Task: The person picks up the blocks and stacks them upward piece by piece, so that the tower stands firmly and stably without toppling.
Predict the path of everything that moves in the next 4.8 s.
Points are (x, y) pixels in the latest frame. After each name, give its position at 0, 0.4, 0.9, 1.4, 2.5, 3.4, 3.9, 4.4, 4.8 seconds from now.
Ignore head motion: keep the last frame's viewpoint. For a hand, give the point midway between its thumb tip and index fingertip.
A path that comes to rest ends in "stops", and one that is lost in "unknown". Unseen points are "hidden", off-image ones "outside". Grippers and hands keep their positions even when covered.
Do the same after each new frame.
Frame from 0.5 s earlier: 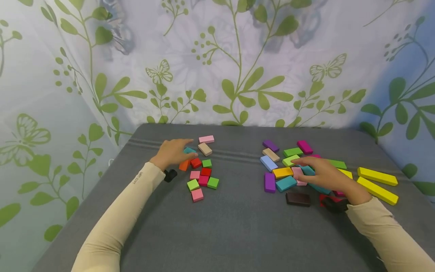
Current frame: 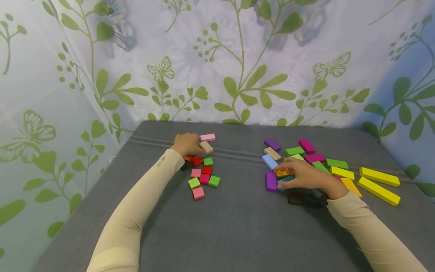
plain wooden block: (207, 147) (208, 147) (224, 155) (234, 174) stops
purple block: (271, 182) (271, 182) (267, 181) (254, 183) (242, 178) stops
light pink block: (208, 138) (208, 138) (208, 138) (208, 138) (208, 138) (208, 138) (215, 138) (222, 139) (222, 141)
left hand: (205, 148) (209, 149) (227, 156) (237, 175) (235, 178) (213, 137) (214, 136) (224, 135) (224, 141)
right hand: (279, 180) (276, 183) (272, 183) (260, 182) (250, 179) (278, 159) (274, 161) stops

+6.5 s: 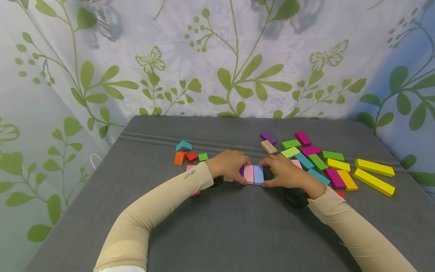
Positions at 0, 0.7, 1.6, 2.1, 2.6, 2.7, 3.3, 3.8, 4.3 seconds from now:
dark brown block: (296, 192) (296, 192) (295, 189) (273, 163) (254, 157) (249, 158) (237, 159) stops
left hand: (252, 175) (243, 175) (229, 167) (228, 171) (228, 172) (228, 172) (228, 172) (228, 172) (229, 167)
right hand: (262, 177) (291, 178) (306, 189) (285, 166) (263, 159) (259, 158) (246, 158) (244, 160) (261, 157)

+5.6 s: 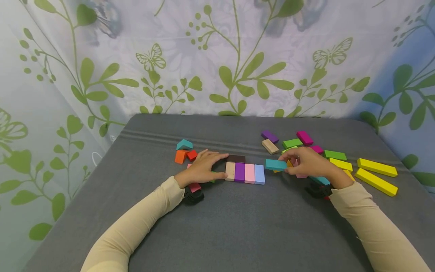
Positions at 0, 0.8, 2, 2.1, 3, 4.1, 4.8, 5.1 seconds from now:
teal block: (275, 165) (254, 159) stops
orange-yellow block: (279, 168) (279, 168) (279, 168) (281, 166) (272, 193) (237, 188) (234, 184) (235, 185)
right hand: (286, 167) (264, 161) (289, 162) (290, 165) (283, 192) (248, 192) (245, 188) (257, 169)

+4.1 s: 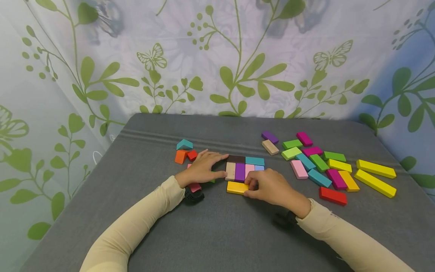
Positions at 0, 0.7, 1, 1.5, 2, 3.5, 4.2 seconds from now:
plain wooden block: (270, 147) (270, 147) (270, 147) (270, 147) (271, 149) (257, 189) (256, 188)
right hand: (248, 192) (246, 188) (257, 169) (280, 151) (281, 153) (269, 192) (270, 190)

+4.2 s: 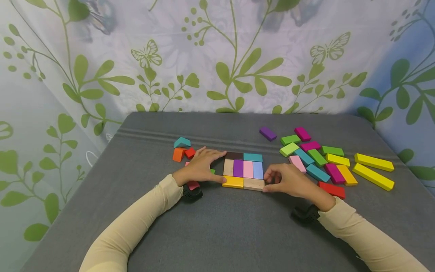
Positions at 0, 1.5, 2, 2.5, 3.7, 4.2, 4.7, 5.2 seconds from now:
long yellow block: (373, 177) (373, 177) (370, 171) (367, 166) (374, 175) stops
light pink block: (297, 163) (297, 163) (297, 163) (297, 163) (297, 163) (297, 163) (296, 165) (268, 165)

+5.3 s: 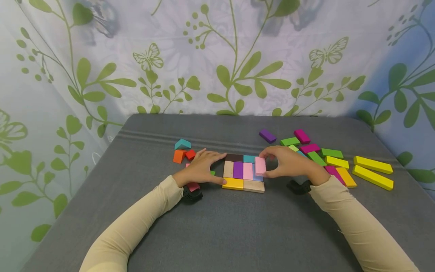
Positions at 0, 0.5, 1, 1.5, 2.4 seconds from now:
light pink block: (260, 165) (235, 168) stops
dark purple block: (268, 136) (268, 136) (267, 136) (267, 136) (254, 155)
right hand: (265, 167) (239, 170) (254, 148) (276, 134) (260, 157)

